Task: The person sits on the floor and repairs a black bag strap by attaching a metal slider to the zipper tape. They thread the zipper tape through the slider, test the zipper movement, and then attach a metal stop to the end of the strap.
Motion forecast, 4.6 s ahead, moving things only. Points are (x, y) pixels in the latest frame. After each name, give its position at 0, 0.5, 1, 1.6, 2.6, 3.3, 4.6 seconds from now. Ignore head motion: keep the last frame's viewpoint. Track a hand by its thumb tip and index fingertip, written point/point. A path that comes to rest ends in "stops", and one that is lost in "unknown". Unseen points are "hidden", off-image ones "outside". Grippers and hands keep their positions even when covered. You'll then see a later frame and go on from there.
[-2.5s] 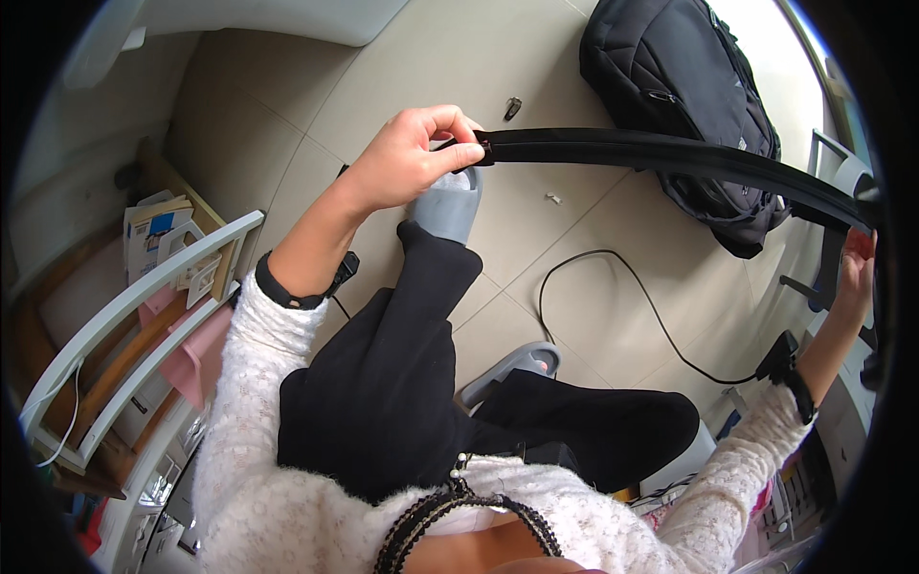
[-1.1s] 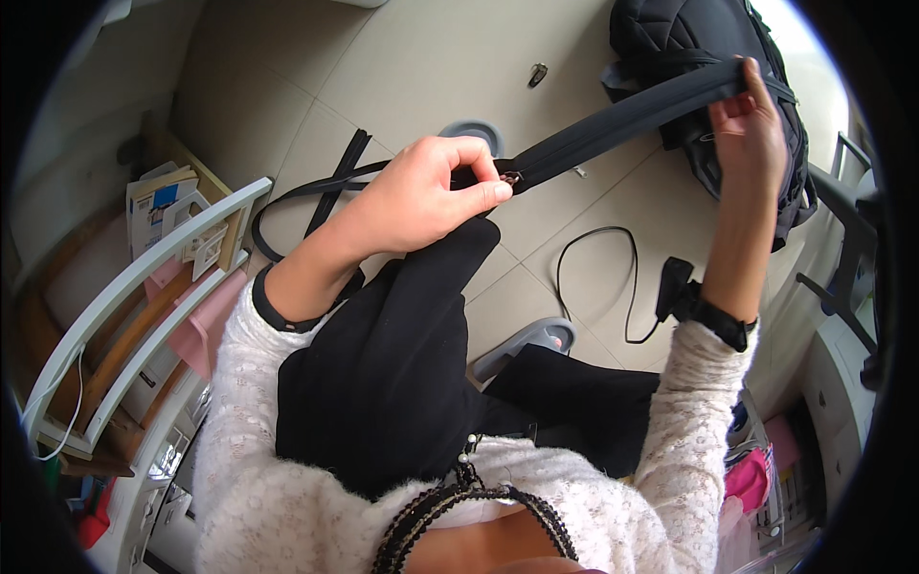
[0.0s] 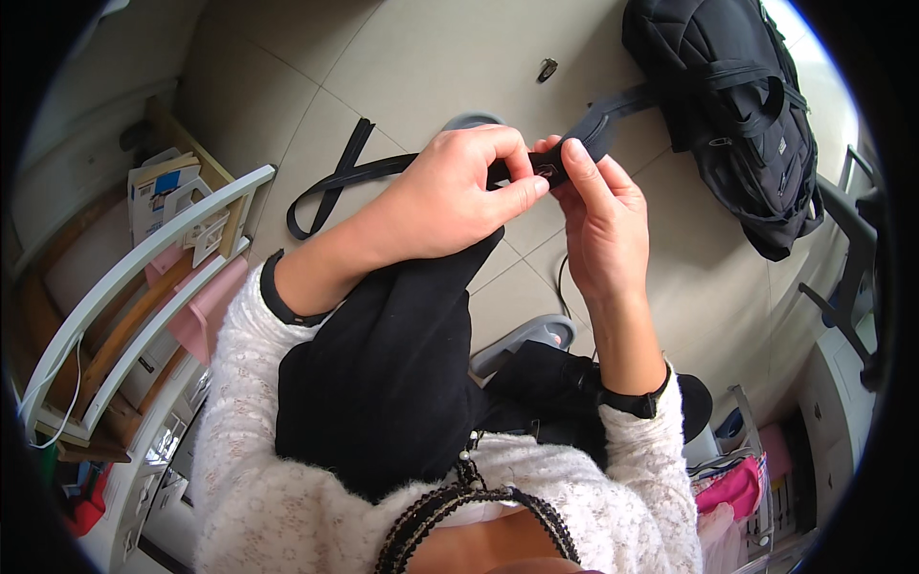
long black zipper tape: (574, 146) (613, 135) (630, 135) (621, 121) (608, 129) (600, 127) (652, 83)
metal zipper slider with long black pull: (546, 169) (516, 170) (527, 166) (542, 152) (590, 181) (563, 154) (723, 81)
left hand: (539, 188)/(515, 192) (501, 187)/(483, 190) (516, 180)/(500, 186) (530, 170)/(514, 171) (531, 155)/(560, 155) (545, 180)/(558, 171) (583, 85)/(569, 73)
right hand: (575, 139)/(549, 135) (790, 96)/(775, 83) unknown

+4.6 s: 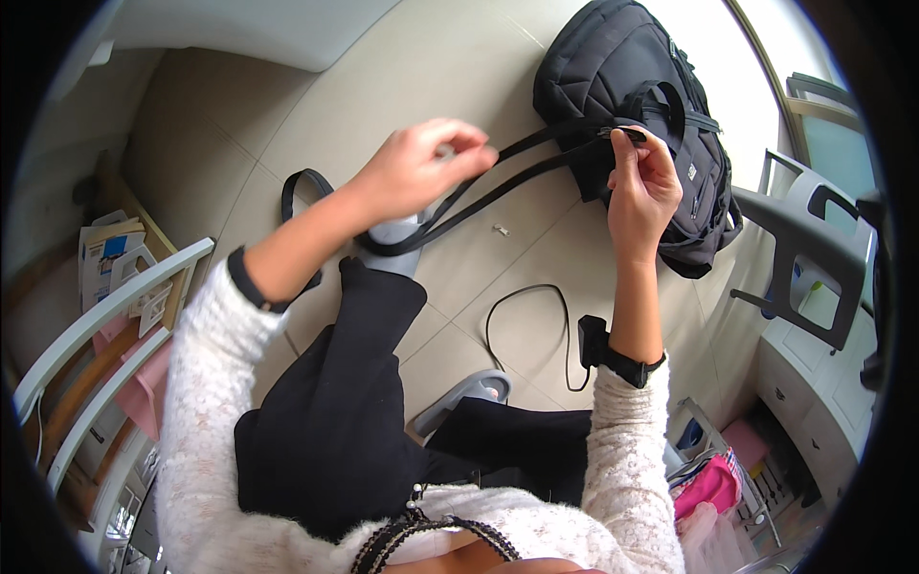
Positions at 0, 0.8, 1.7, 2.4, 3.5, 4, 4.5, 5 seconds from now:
long black zipper tape: (553, 149) (571, 127) (471, 189) (451, 218) (495, 138) (443, 199) (505, 249) (472, 230)
metal zipper slider with long black pull: (620, 133) (561, 151) (460, 269) (512, 174) (473, 196) (401, 322) hidden hidden
left hand: (490, 161)/(480, 149) (606, 97)/(582, 105) (486, 78)/(510, 113) (398, 277)/(387, 289) (499, 153)/(496, 178) (485, 121)/(494, 137) (367, 308)/(385, 303) (221, 313)/(221, 314)
right hand: (617, 135)/(620, 131) (566, 168)/(570, 154) (466, 277)/(470, 269) (521, 173)/(518, 181) (478, 209)/(480, 198) (408, 330)/(414, 328) (642, 188)/(604, 154) (686, 192)/(666, 169)

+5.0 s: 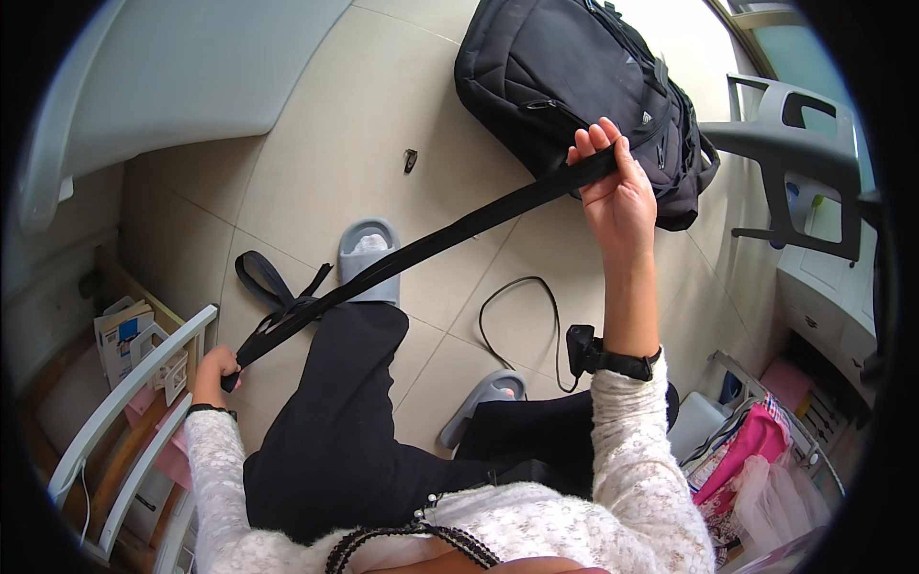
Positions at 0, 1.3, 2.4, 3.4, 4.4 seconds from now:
long black zipper tape: (438, 241) (392, 235) (363, 241) (323, 257) (349, 187)
dark zipper slider with pull tab: (409, 161) (409, 161) (409, 161) (409, 161) (436, 129)
left hand: (239, 369)/(239, 370) (403, 194)/(420, 202) (258, 198)/(268, 196) (238, 252)/(247, 246) (316, 152)/(321, 139)
right hand: (630, 142)/(602, 125) (421, 246)/(405, 232) (473, 240)/(472, 231) (455, 174)/(456, 173) (450, 119)/(443, 125)

